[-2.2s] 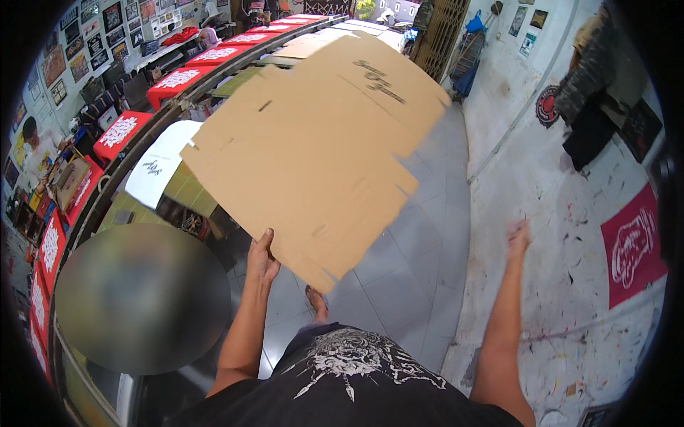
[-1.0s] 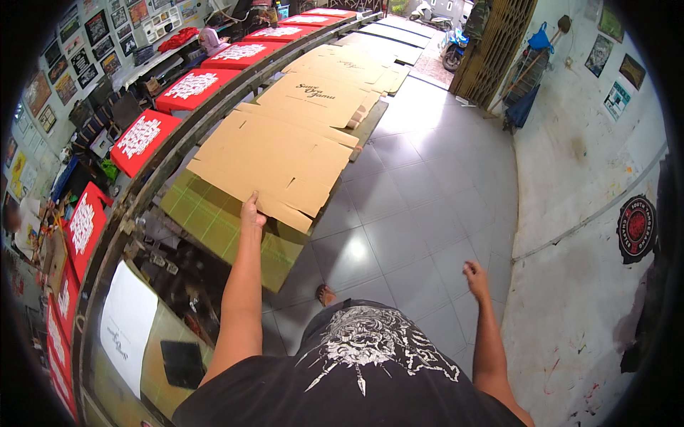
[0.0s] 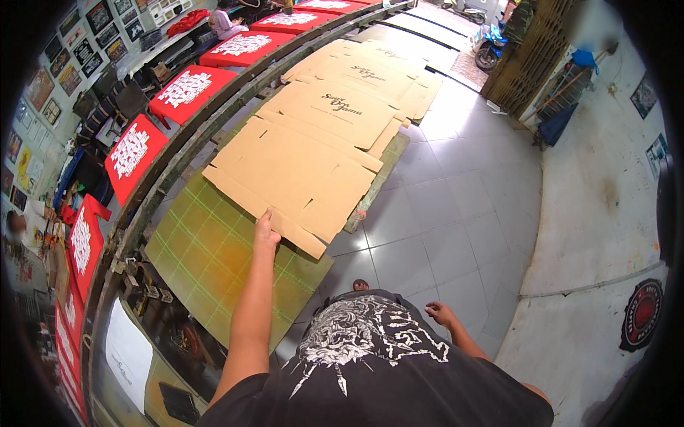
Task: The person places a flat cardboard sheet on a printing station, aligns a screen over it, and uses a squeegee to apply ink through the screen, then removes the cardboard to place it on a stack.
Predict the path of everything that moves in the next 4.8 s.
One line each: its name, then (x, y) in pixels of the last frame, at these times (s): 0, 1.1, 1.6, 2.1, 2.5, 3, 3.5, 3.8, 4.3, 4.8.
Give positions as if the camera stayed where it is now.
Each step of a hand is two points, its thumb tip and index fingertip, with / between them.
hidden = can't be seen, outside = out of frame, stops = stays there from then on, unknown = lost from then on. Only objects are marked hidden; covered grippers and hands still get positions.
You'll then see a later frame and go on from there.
brown cardboard box blank with black logo: (310, 155) (312, 173) (312, 173) (312, 173) hidden hidden hidden hidden hidden hidden
left hand: (268, 207)/(275, 205) (323, 389)/(325, 388) outside outside outside unknown
right hand: (425, 309)/(427, 308) (395, 297)/(393, 294) (317, 379)/(315, 378) outside outside unknown

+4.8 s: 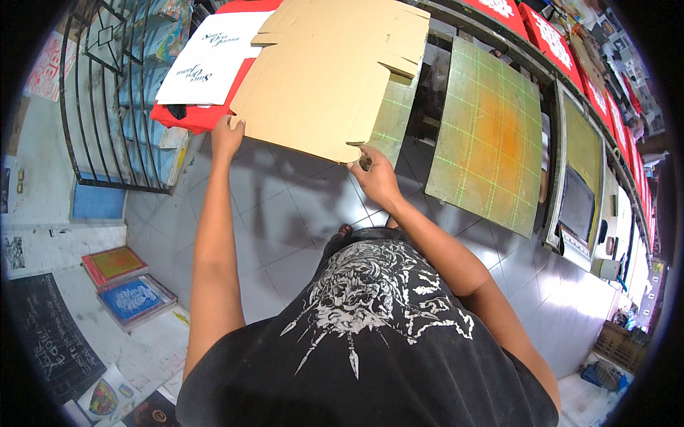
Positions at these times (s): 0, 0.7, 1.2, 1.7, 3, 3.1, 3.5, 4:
brown die-cut cardboard sheet: (329, 70) (393, 88) (477, 146) stops
left hand: (242, 119)/(229, 116) (310, 144)/(309, 131) (413, 196)/(404, 187) (420, 197)/(408, 190) (411, 196)/(399, 181) stops
right hand: (352, 165)/(362, 156) (472, 199)/(479, 191) (503, 236)/(505, 232) (512, 236)/(513, 235) (508, 234)/(509, 232) stops

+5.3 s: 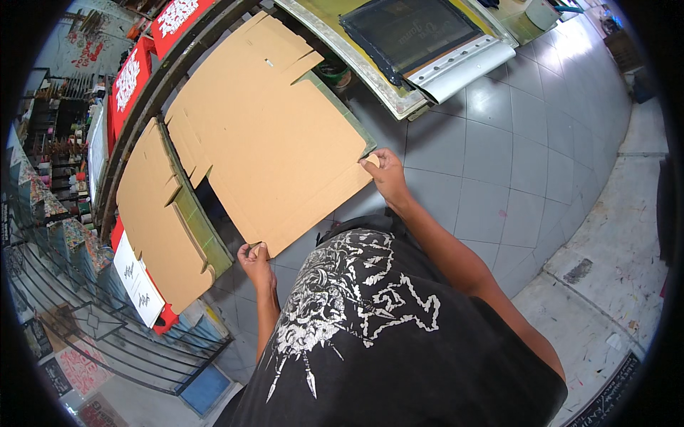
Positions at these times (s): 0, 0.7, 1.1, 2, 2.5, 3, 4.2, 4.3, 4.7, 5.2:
metal-framed yellow printing screen: (401, 27) (401, 27) (401, 27) (401, 27) (401, 27) (401, 27) (385, 11) (386, 11) (373, 14) (256, 143)
left hand: (262, 245)/(248, 243) (264, 242)/(250, 242) (265, 244)/(251, 243) (270, 240)/(257, 236) (271, 241)/(258, 237) (260, 248)/(251, 242) (366, 74)/(364, 88) (361, 74)/(364, 88) (325, 113)/(335, 116) (226, 245)/(243, 239)
right hand: (362, 162)/(368, 155) (366, 159)/(370, 155) (365, 159)/(370, 152) (379, 151)/(382, 145) (379, 153)/(383, 147) (378, 153)/(375, 153) (501, 21)/(496, 31) (501, 22)/(497, 33) (528, 39)/(515, 48) (422, 108)/(421, 122)

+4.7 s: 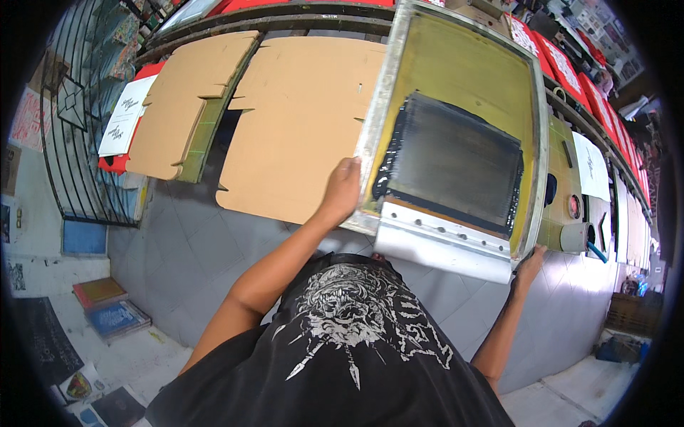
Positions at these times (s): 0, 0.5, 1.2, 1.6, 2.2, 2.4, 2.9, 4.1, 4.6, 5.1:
metal-framed yellow printing screen: (454, 130) (300, 130) (298, 121) (301, 122) (305, 126) (304, 125) (301, 123) (294, 126) stops
aluminium-handled squeegee: (444, 243) (444, 243) (444, 243) (444, 243) (444, 243) (284, 216) (297, 168) (282, 179) (281, 184) (300, 121)
left hand: (353, 160)/(357, 167) (207, 167)/(221, 176) (213, 152)/(223, 165) (218, 154)/(226, 162) (210, 178)/(213, 172) (211, 182)/(213, 174) (211, 179)/(213, 170) (227, 178)/(229, 161) (230, 182)/(230, 166) (252, 123)/(256, 106)
right hand: (542, 244)/(527, 242) (416, 219)/(407, 227) (399, 196)/(392, 206) (399, 198)/(390, 208) (338, 232)/(348, 209) (323, 242)/(320, 217) (328, 181)/(332, 163) (326, 194)/(337, 169) (327, 195)/(339, 172) (341, 132)/(354, 109)

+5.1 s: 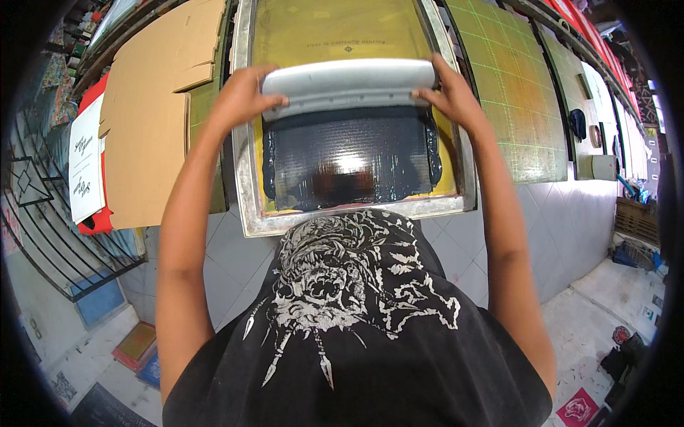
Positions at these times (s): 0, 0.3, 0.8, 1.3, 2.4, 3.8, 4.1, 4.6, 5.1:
metal-framed yellow printing screen: (347, 94) (347, 94) (347, 94) (347, 94) (347, 94) (528, 96) (524, 94) (522, 90) (521, 89)
aluminium-handled squeegee: (348, 85) (349, 64) (355, 78) (360, 140) (537, 179) stops
left hand: (283, 102)/(278, 78) (281, 85)/(276, 66) (275, 99)/(282, 82) (278, 166)/(285, 144) (259, 206)/(242, 193) (467, 148)/(459, 158) (468, 141)/(460, 151) (463, 136)/(454, 146) (452, 209)/(440, 206)
right hand: (415, 93)/(424, 63) (419, 77)/(425, 55) (428, 93)/(421, 72) (433, 151)/(427, 130) (460, 192)/(477, 174) (572, 175)/(563, 173) (568, 166)/(562, 162) (565, 163)/(559, 159) (570, 184)/(555, 179)

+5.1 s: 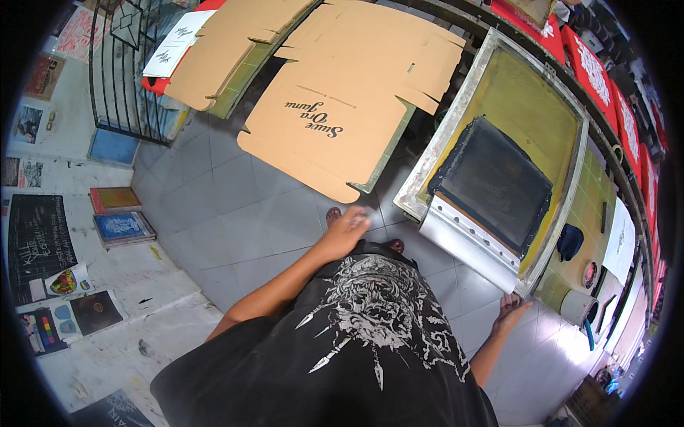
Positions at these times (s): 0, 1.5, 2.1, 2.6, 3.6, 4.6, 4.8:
brown die-cut cardboard sheet: (342, 94) (335, 91) (328, 115) (374, 419) outside (614, 336) (620, 322)
left hand: (364, 214)/(362, 211) (267, 101)/(274, 99) (229, 152)/(250, 141) (281, 357)/(308, 362) (459, 418)/(464, 416) (613, 319)/(613, 318) (620, 307)/(620, 304)
right hand: (530, 303)/(519, 292) (337, 193)/(358, 187) (318, 315)/(351, 305) (274, 402)/(293, 403) outside (472, 403)/(468, 402) (470, 401)/(464, 401)

